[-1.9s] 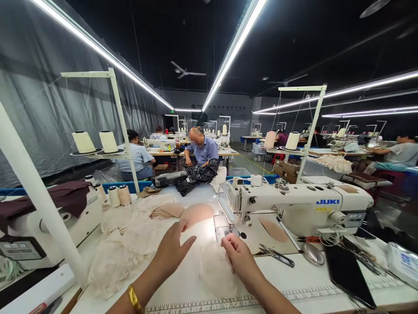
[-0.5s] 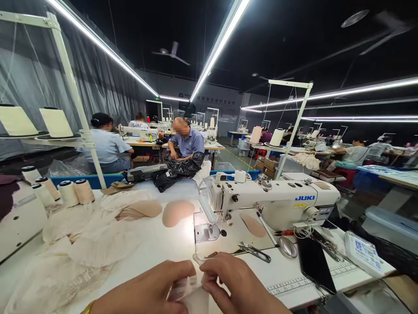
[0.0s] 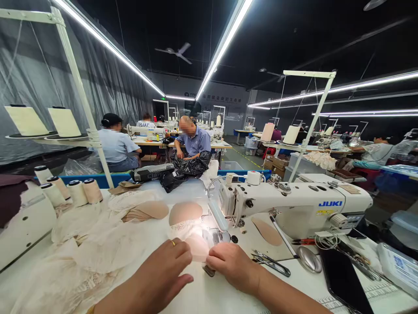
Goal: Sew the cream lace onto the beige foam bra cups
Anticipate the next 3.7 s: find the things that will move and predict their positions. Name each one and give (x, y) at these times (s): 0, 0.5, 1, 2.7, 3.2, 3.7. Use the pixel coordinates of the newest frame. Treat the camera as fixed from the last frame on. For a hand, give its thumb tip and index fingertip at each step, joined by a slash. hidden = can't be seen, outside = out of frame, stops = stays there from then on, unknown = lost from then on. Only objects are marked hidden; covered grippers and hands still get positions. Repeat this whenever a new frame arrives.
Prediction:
cream lace piece: (189, 240) (198, 231) (197, 231) (202, 220) (191, 274) (191, 301)
beige foam bra cup: (198, 249) (214, 250) (215, 251) hidden (197, 277) (201, 309)
left hand: (184, 269)/(186, 269) (203, 251)/(205, 259) (210, 246)/(210, 256) (202, 230)/(209, 234) (190, 272)/(195, 272) (193, 273)/(200, 270)
right hand: (210, 254)/(214, 266) (231, 250)/(222, 256) (230, 250)/(222, 255) (228, 246)/(224, 252) (201, 290)/(206, 271) (212, 297)/(205, 277)

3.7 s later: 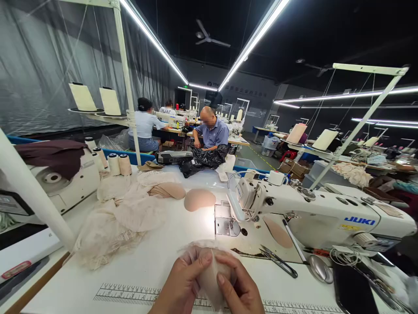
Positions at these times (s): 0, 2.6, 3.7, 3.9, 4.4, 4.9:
cream lace piece: (205, 269) (234, 262) (230, 251) (230, 253) (231, 240) (231, 240)
beige foam bra cup: (213, 277) (234, 244) (229, 238) (230, 241) (230, 233) (230, 233)
left hand: (210, 247)/(214, 247) (212, 246)/(224, 255) unknown
right hand: (224, 271)/(217, 254) (244, 236)/(234, 237) (249, 241)/(236, 240) (254, 246)/(243, 246) (253, 232)/(241, 228) (255, 231)/(243, 226)

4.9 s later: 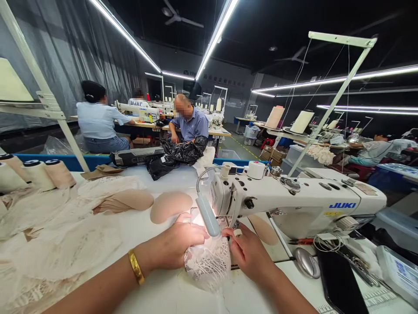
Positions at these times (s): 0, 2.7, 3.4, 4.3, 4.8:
cream lace piece: (208, 259) (210, 245) (202, 236) (189, 225) (188, 219)
beige foam bra cup: (208, 249) (211, 249) (206, 239) (197, 219) (199, 218)
right hand: (237, 240)/(223, 237) (230, 238)/(225, 239) (224, 253)/(216, 256) (223, 246)/(214, 244) (222, 256)/(214, 259)

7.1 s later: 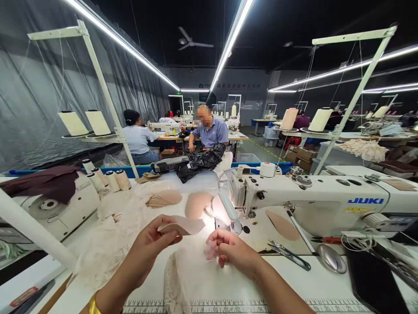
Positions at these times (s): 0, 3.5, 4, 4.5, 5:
cream lace piece: (193, 277) hidden (202, 228) (203, 221) (204, 227)
beige foam bra cup: (183, 227) hidden hidden hidden (222, 243)
left hand: (179, 230)/(175, 226) (186, 157)/(170, 132) unknown

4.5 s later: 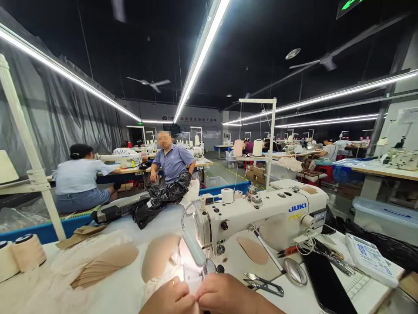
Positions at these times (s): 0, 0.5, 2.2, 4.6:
cream lace piece: (171, 281) (172, 291) (175, 287) outside
beige foam bra cup: hidden (198, 306) (200, 300) outside
left hand: (187, 306)/outside (194, 312)/outside unknown
right hand: (203, 306)/(203, 312) (217, 306)/outside (226, 302)/(218, 312) outside/(208, 313)

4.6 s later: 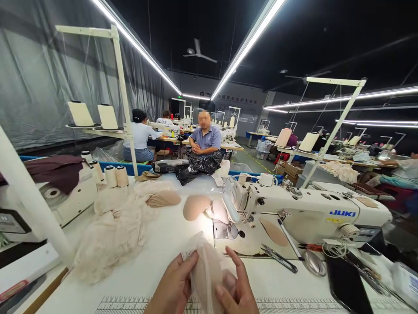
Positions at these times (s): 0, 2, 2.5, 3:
cream lace piece: (204, 270) (213, 262) (217, 263) (222, 265)
beige foam bra cup: (208, 279) (216, 267) (226, 256) (229, 252)
left hand: (197, 248)/(199, 249) (215, 238)/(220, 251) (219, 265)/(218, 269) (217, 256)/(225, 266)
right hand: (221, 282)/(229, 250) (225, 280)/(227, 247) (232, 237)/(234, 246) (241, 241)/(236, 245)

